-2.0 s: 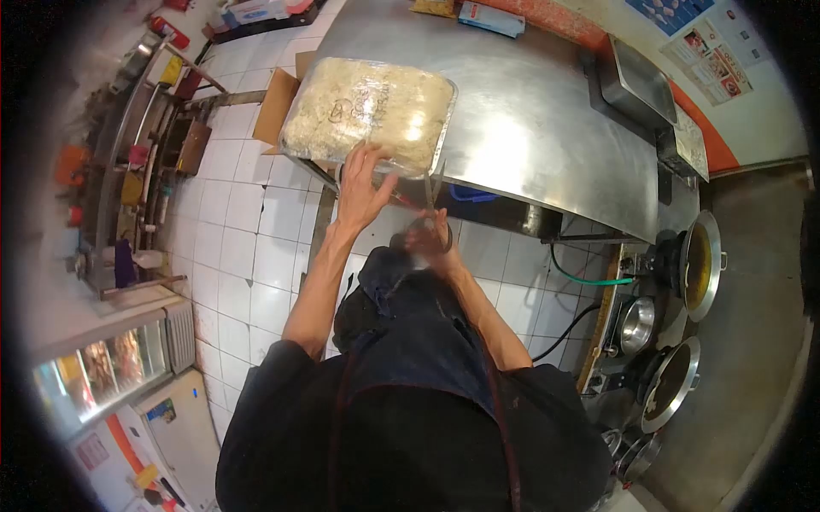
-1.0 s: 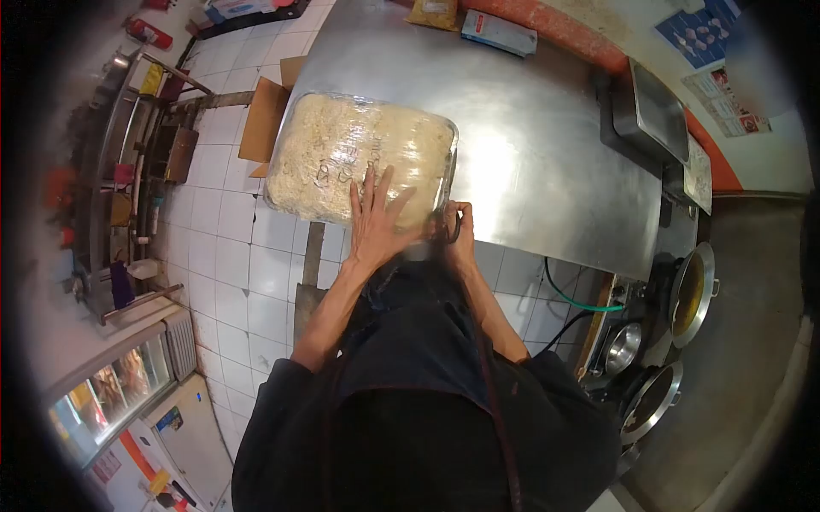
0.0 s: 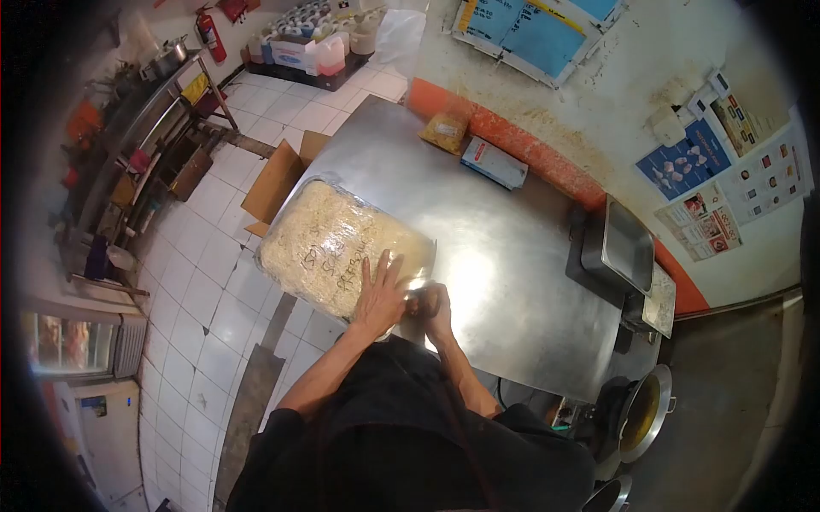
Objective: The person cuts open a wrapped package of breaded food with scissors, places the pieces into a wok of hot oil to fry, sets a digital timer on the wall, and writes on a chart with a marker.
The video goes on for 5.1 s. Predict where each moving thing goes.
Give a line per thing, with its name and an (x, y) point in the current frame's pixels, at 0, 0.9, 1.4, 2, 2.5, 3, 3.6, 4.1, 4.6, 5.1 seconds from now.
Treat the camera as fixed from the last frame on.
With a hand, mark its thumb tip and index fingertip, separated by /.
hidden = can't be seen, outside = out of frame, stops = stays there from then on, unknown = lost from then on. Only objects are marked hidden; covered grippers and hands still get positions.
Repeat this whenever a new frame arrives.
black-handled scissors: (425, 297) (459, 299) (457, 309) (452, 314) (452, 317) (448, 322) (450, 325) (450, 328) (454, 332) (453, 336)
left hand: (406, 303)/(409, 277) (401, 307)/(407, 288) (384, 330)/(393, 319) (388, 318)/(397, 313) (390, 320)/(396, 316) (391, 318)/(391, 315) (392, 315)/(391, 311) (395, 320)/(393, 319) (391, 321)/(389, 320) (385, 323)/(383, 323)
right hand: (428, 287)/(422, 289) (452, 302)/(444, 303) (449, 311)/(441, 313) (445, 318)/(437, 319) (446, 319)/(439, 320) (443, 323)/(436, 326) (442, 327)/(435, 332) (443, 334)/(441, 336) (443, 342)/(445, 340) (441, 348)/(446, 343)

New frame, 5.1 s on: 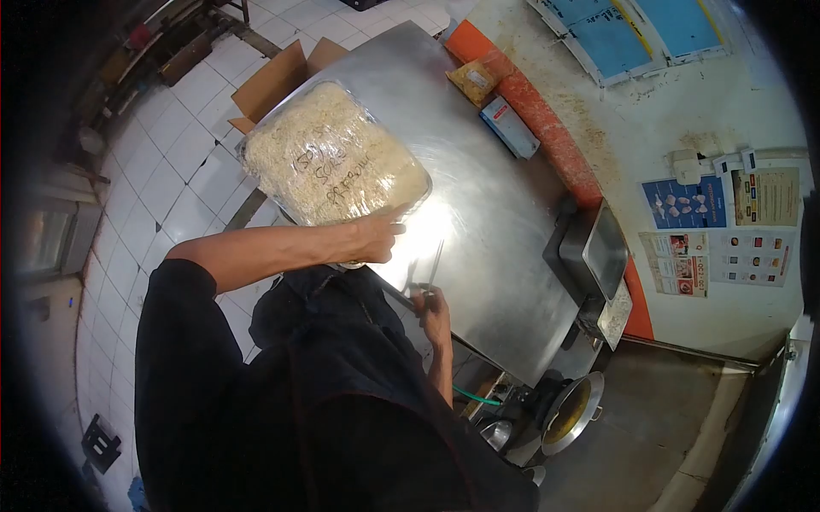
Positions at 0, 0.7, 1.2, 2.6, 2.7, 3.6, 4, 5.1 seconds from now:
clear plastic wrap: (334, 164) (335, 164) (333, 166) (327, 168) (327, 168) (308, 156) (331, 172) (271, 82)
black-handled scissors: (429, 283) (426, 287) (424, 291) (382, 292) (378, 290) (320, 291) (373, 289) (424, 289)
left hand: (368, 251)/(364, 251) (366, 255)/(362, 254) (363, 252)/(360, 250) (366, 251)/(363, 252) (367, 252)/(365, 252) (375, 222)/(380, 218) (381, 149)/(373, 142) (209, 32)/(207, 31)
right hand: (416, 292)/(419, 288) (412, 298)/(416, 292) (409, 302)/(416, 297) (398, 318)/(388, 289) (393, 313)/(382, 286) (315, 300)/(325, 270) (373, 308)/(384, 284) (409, 306)/(426, 298)

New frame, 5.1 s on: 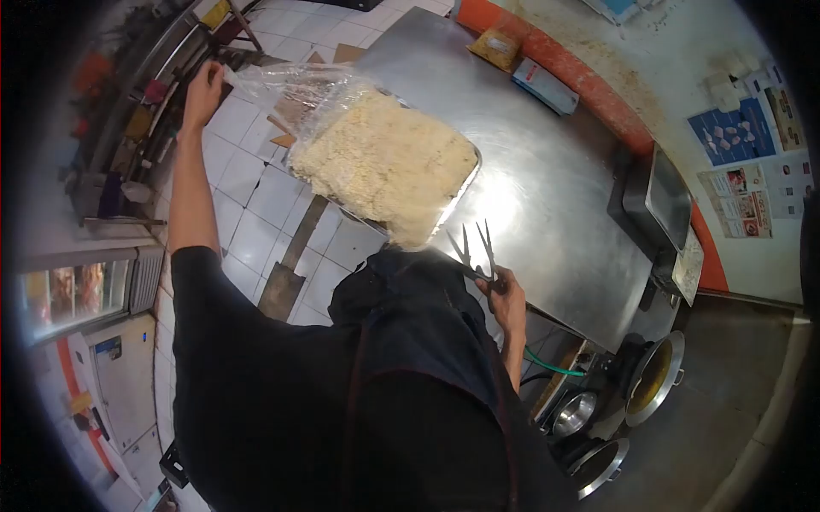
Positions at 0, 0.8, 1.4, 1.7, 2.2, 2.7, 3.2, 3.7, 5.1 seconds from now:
metal tray of breaded food: (384, 164) (383, 160) (404, 168) (414, 171) (418, 176) (417, 199) (434, 247) (544, 299) (607, 302)
clear plastic wrap: (297, 95) (325, 113) (332, 148) (334, 142) (334, 154) (340, 155) (364, 178) (519, 230) (579, 265)
black-handled scissors: (491, 261) (496, 253) (520, 223) (523, 213) (524, 223) stops
left hand: (221, 68)/(219, 67) (292, 146)/(296, 143) (309, 192)/(310, 187) (312, 172)/(313, 175) (317, 162)/(318, 156) (327, 158)/(337, 159) (346, 179)/(349, 184) (497, 227)/(489, 235) (615, 223)/(606, 226)
right hand: (478, 280)/(494, 270) (488, 269)/(502, 261) (511, 234)/(527, 227) (519, 227)/(530, 225) (497, 204)/(491, 208) (488, 238)/(476, 244) (500, 294)/(482, 299) (564, 354)/(547, 357) (476, 388)/(467, 385)

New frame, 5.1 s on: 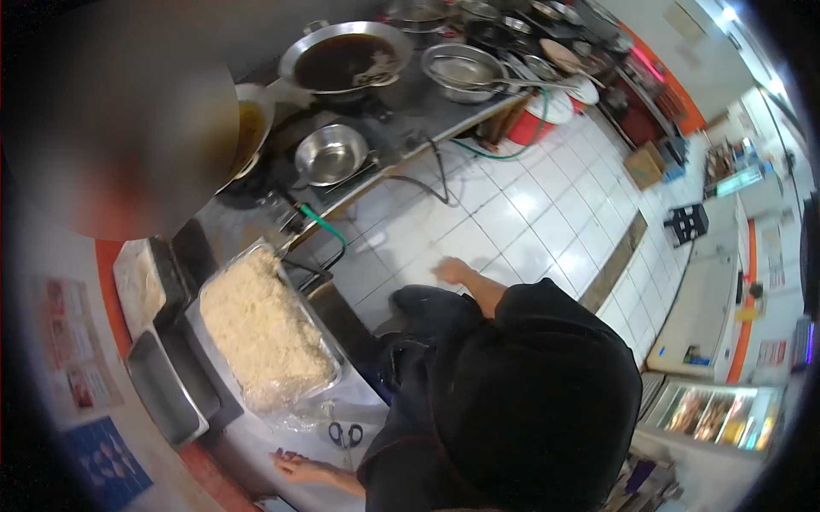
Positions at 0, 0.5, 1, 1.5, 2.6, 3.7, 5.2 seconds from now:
left hand: (271, 457)/(277, 448) (314, 314)/(314, 309) (435, 220)/(420, 219) (322, 215)/(310, 215) (307, 194)/(296, 208) (307, 194)/(294, 204) (296, 200)/(287, 207)
right hand: (430, 273)/(436, 275) (514, 277)/(518, 289) (515, 243)/(518, 255) (448, 100)/(452, 113) (327, 4)/(325, 16) (356, 1)/outside (390, 54)/(388, 50)

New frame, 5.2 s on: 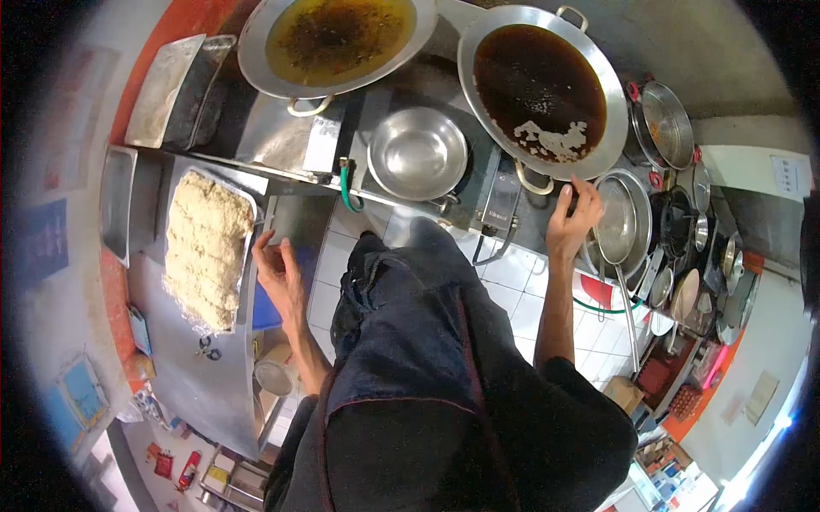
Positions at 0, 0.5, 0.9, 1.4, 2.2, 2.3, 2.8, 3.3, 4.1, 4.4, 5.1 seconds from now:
fine mesh skimmer with flat handle: (615, 220) (615, 220) (615, 220) (615, 220) (615, 220) (615, 220) (615, 220) (619, 227) (599, 282) (620, 255) outside
left hand: (284, 242)/(275, 234) (268, 252)/(259, 245) (260, 265)/(251, 259) (262, 268)/(253, 263) (267, 266)/(256, 257) (274, 259)/(262, 252) (337, 216)/(325, 205) (362, 205)/(351, 189) (313, 187)/(304, 173) (318, 188)/(311, 174) (273, 234)/(267, 224)
right hand: (568, 190)/(576, 178) (441, 244)/(445, 243) (449, 237)/(452, 235) (453, 242)/(456, 244) (479, 238)/(479, 243) (515, 235)/(513, 239) (593, 294)/(612, 284) (620, 291)/(628, 293) (620, 378)/(625, 384) (586, 377)/(587, 379) (447, 128)/(476, 92)

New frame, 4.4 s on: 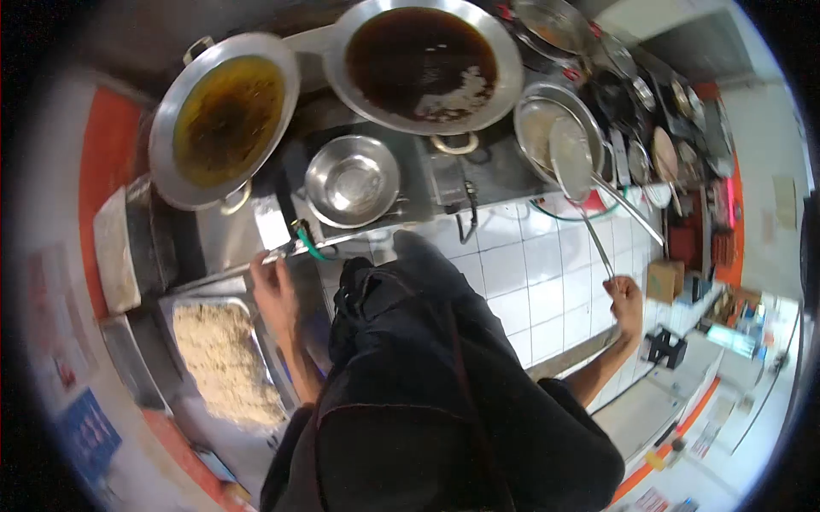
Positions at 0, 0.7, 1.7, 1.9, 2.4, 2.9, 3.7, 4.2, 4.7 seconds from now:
fine mesh skimmer with flat handle: (571, 159) (269, 41) (231, 112) (226, 116) (213, 120) (200, 142) (190, 153) (187, 156) (185, 158)
left hand: (279, 261)/(267, 253) (266, 319)/(257, 314) (356, 368)/(350, 370) (341, 371)/(335, 373) (342, 370)/(335, 373) (343, 368)/(337, 371) stops
right hand: (608, 283)/(610, 284) (344, 151)/(351, 106) (267, 170)/(271, 166) (265, 168)/(269, 173) (250, 169)/(250, 162) (242, 186)/(241, 173) (240, 195)/(234, 170) (242, 199)/(233, 173) (241, 206)/(233, 177)

